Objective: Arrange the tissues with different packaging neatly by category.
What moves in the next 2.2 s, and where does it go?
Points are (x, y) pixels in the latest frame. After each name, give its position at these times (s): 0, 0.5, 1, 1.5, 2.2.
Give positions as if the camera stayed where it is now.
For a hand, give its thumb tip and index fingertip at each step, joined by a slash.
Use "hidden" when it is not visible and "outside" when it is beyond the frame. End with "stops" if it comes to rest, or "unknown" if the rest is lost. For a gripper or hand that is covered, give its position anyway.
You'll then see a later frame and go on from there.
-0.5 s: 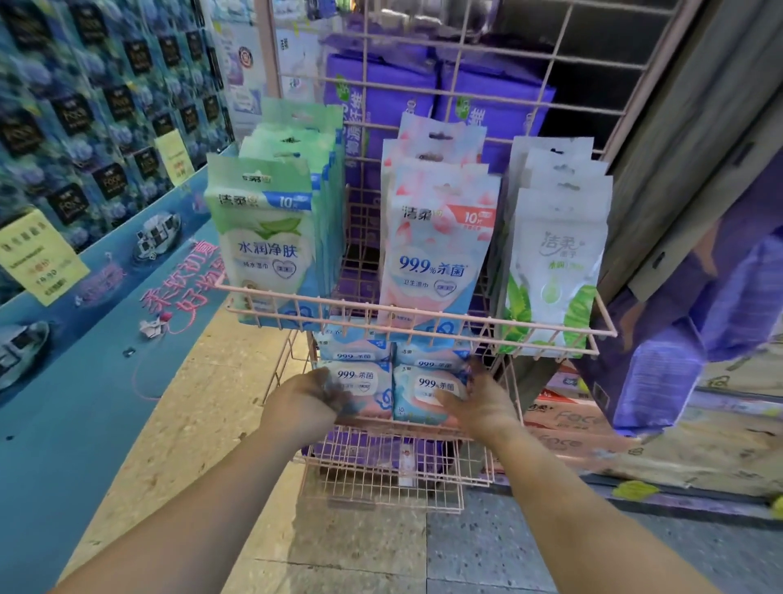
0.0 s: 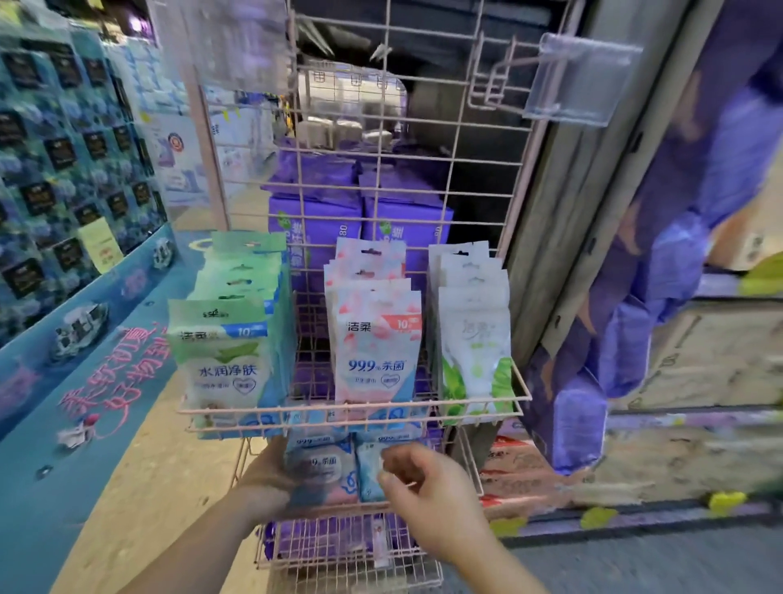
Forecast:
bunch of green wipes packets: (229, 367) (229, 367) (229, 367) (246, 350) (247, 357)
left hand: (309, 477)/(290, 446) (393, 380)/(376, 309) (373, 365)/(347, 285) (242, 296)/(243, 260) (228, 292)/(194, 260)
right hand: (381, 474)/(377, 455) (380, 331)/(409, 291) (378, 322)/(384, 299) (377, 321)/(398, 287) (375, 321)/(399, 288)

